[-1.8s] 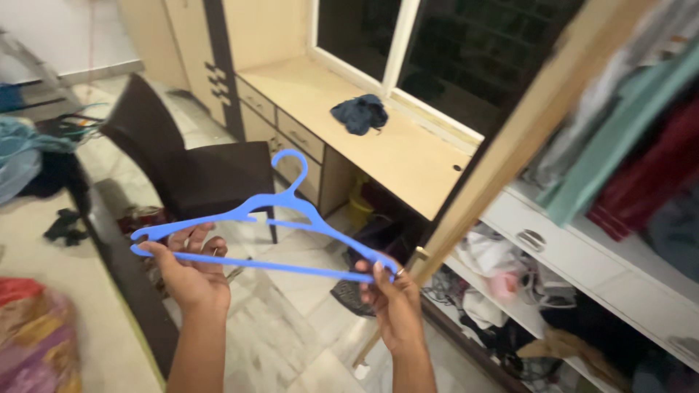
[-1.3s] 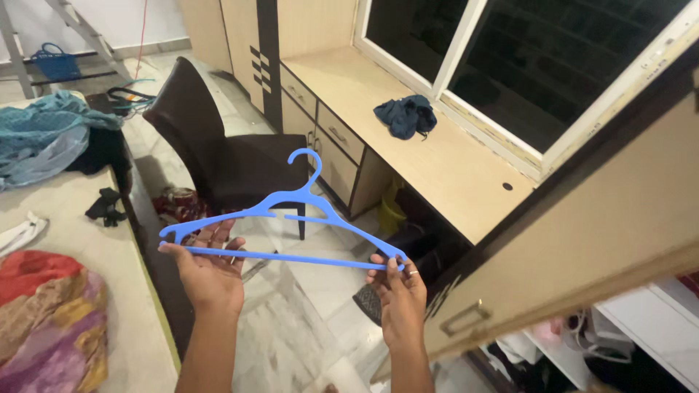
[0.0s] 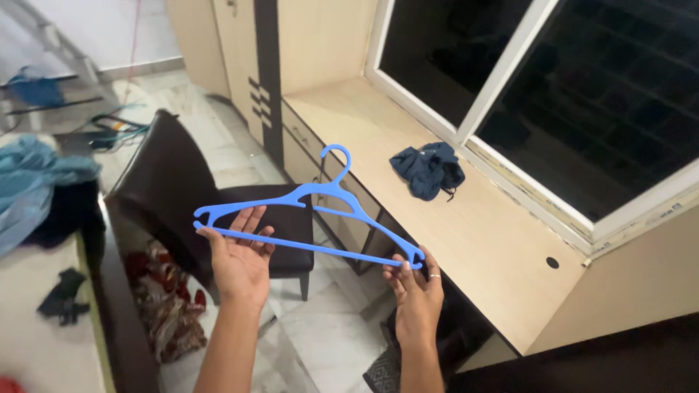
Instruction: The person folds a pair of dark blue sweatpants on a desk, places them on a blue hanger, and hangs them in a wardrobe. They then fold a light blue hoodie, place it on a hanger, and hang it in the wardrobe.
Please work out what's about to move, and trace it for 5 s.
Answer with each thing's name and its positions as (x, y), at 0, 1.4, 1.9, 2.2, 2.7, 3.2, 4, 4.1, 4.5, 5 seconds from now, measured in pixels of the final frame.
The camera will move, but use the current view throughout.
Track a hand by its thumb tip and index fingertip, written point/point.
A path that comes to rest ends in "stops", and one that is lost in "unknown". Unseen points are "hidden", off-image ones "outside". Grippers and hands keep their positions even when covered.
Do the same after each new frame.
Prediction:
blue plastic hanger: (313, 215) (481, 66) (547, 72) (583, 88) (598, 181) (584, 199) (519, 177) (515, 184) stops
dark blue sweatpants: (427, 170) (427, 170) (427, 170) (427, 170) (427, 170) (427, 170) (427, 170) (427, 170) (427, 170) (443, 164)
left hand: (198, 228)/(252, 207) (395, 97)/(396, 95) (471, 108)/(470, 106) (519, 140)/(521, 144) (524, 215)/(522, 206) (510, 230)/(516, 226) (489, 230)/(497, 223) (480, 227)/(489, 221) (458, 192)/(467, 194) (456, 161)/(463, 155)
right hand: (407, 264)/(419, 249) (513, 156)/(524, 154) (563, 176)/(559, 180) (570, 204)/(566, 208) (549, 264)/(549, 270) (544, 273)/(543, 279) (503, 243)/(513, 247) (494, 239)/(502, 241) (459, 206)/(463, 210) (457, 177)/(469, 181)

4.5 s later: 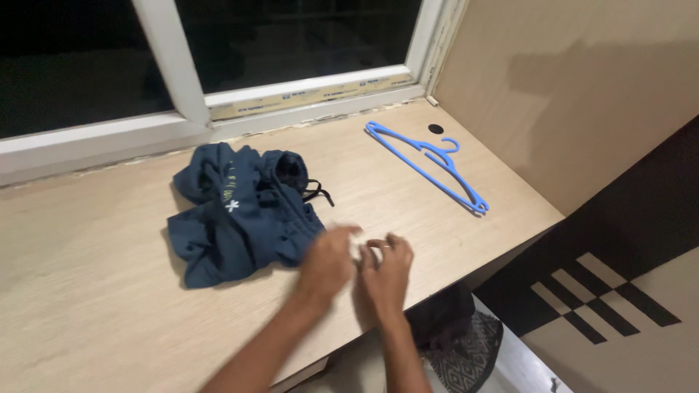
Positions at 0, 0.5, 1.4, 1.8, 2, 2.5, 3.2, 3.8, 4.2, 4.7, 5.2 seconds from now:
dark blue sweatpants: (242, 213) (251, 219) (528, 86) outside outside outside outside outside (128, 92) (163, 249) (155, 259)
left hand: (347, 239)/(359, 225) (279, 207)/(271, 184) unknown
right hand: (363, 247)/(369, 243) (315, 223)/(333, 206) unknown

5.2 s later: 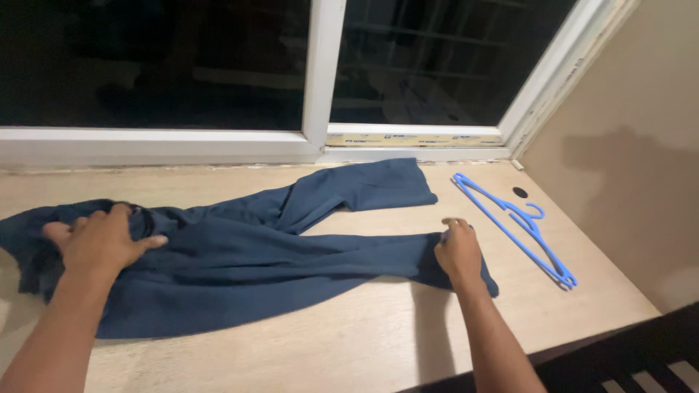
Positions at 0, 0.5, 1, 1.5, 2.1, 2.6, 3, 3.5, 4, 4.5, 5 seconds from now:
dark blue sweatpants: (251, 260) (243, 245) (251, 253) (245, 243) (191, 270) (217, 276) (231, 284) (251, 284) (250, 277) (258, 265) (266, 264)
left hand: (160, 249)/(120, 223) (75, 161)/outside (90, 244)/(58, 220) (54, 254)/(21, 230) outside (124, 267)/(124, 248) (278, 274)/(276, 259) (285, 250)/(278, 241) (132, 199)/(117, 192) (80, 216)/(63, 213) (78, 210)/(73, 207)
right hand: (447, 240)/(444, 221) (396, 224)/(404, 210) (416, 228)/(419, 221) (473, 278)/(482, 274) (492, 262)/(495, 261) (495, 261)/(496, 260) (515, 270)/(503, 258) (496, 263)/(511, 263) (500, 262)/(509, 242) (441, 209)/(436, 183) (458, 198)/(465, 190)

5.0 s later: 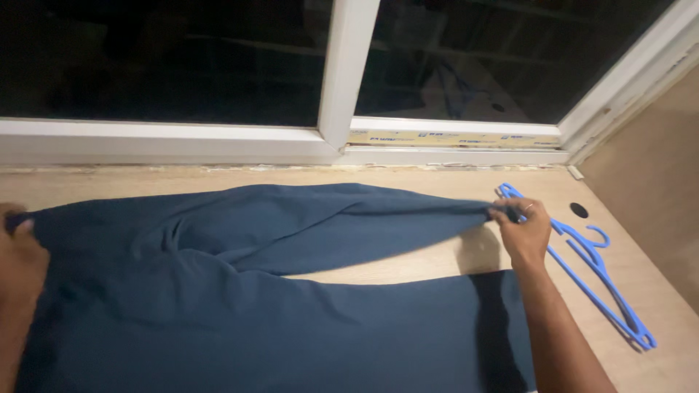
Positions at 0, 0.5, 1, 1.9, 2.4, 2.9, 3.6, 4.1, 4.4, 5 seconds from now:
dark blue sweatpants: (262, 284) (267, 290) (267, 294) (239, 279) (239, 313) (232, 319) (220, 323) (231, 306) (229, 317) (260, 311)
left hand: (36, 226)/(29, 221) (238, 244)/(231, 243) (232, 263)/(228, 257) unknown
right hand: (490, 211)/(499, 202) (505, 224)/(502, 214) (541, 249)/(529, 239) (532, 209)/(529, 197) (561, 311)/(546, 290) (532, 291)/(543, 286) (550, 253)/(560, 245) (590, 271)/(594, 263) (564, 311)/(559, 299) (472, 291)/(487, 265)

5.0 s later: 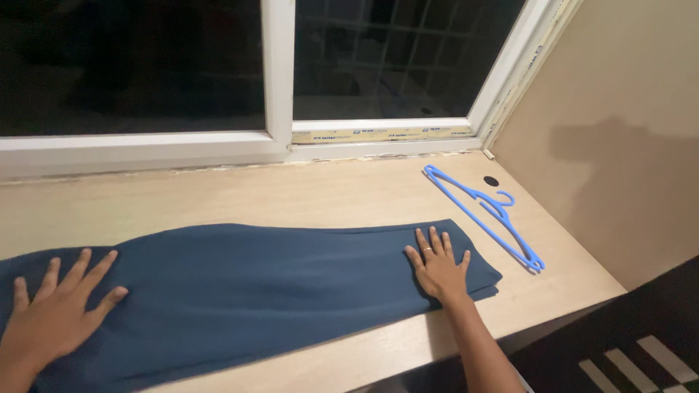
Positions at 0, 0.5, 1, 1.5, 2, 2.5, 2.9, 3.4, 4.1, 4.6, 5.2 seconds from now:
blue plastic hanger: (488, 214) (488, 214) (488, 214) (488, 214) (488, 214) (488, 214) (488, 214) (488, 214) (501, 213) (481, 233) (454, 237)
dark blue sweatpants: (229, 297) (229, 297) (218, 294) (204, 298) (176, 310) (177, 304) (268, 272) stops
left hand: (126, 291)/(107, 255) (133, 287)/(109, 247) (280, 270)/(283, 241) (200, 229)/(244, 229) (219, 275)/(201, 224) (190, 271)/(184, 234) (232, 255)/(225, 234) (387, 275)/(376, 243) (415, 267)/(396, 237) (421, 268)/(409, 243) (414, 293)/(409, 266)
right hand: (407, 249)/(419, 229) (420, 238)/(429, 220) (476, 266)/(500, 267) (389, 190)/(397, 183) (291, 273)/(297, 257) (310, 302)/(328, 263) (326, 285)/(330, 260) (504, 261)/(511, 250) (522, 261)/(534, 258) (471, 275)/(500, 270) (451, 281)/(478, 270)

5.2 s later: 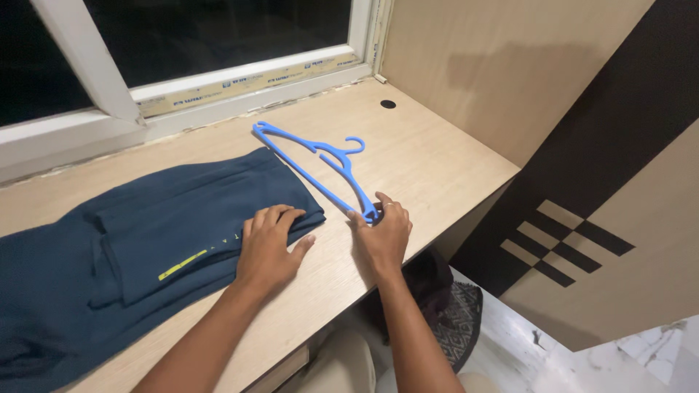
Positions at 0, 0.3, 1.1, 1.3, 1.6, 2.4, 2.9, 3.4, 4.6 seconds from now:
blue plastic hanger: (324, 166) (324, 165) (324, 154) (319, 152) (296, 159) (280, 169) (261, 180) (263, 183) (186, 195)
dark blue sweatpants: (147, 260) (147, 260) (144, 262) (145, 259) (142, 260) (145, 263) (147, 260) (142, 263) (130, 270)
left hand: (312, 239)/(301, 212) (309, 239)/(301, 213) (293, 222)/(286, 213) (287, 211)/(277, 207) (287, 211)/(278, 207) (300, 223)/(298, 215) (278, 197)/(286, 196) (283, 200)/(284, 195) (163, 194)/(195, 201)
right hand: (351, 215)/(377, 195) (351, 215)/(377, 195) (362, 219)/(377, 197) (359, 208)/(367, 194) (323, 226)/(331, 198) (305, 243)/(312, 202) (299, 258)/(302, 215) (313, 192)/(328, 208) (333, 190)/(333, 198)

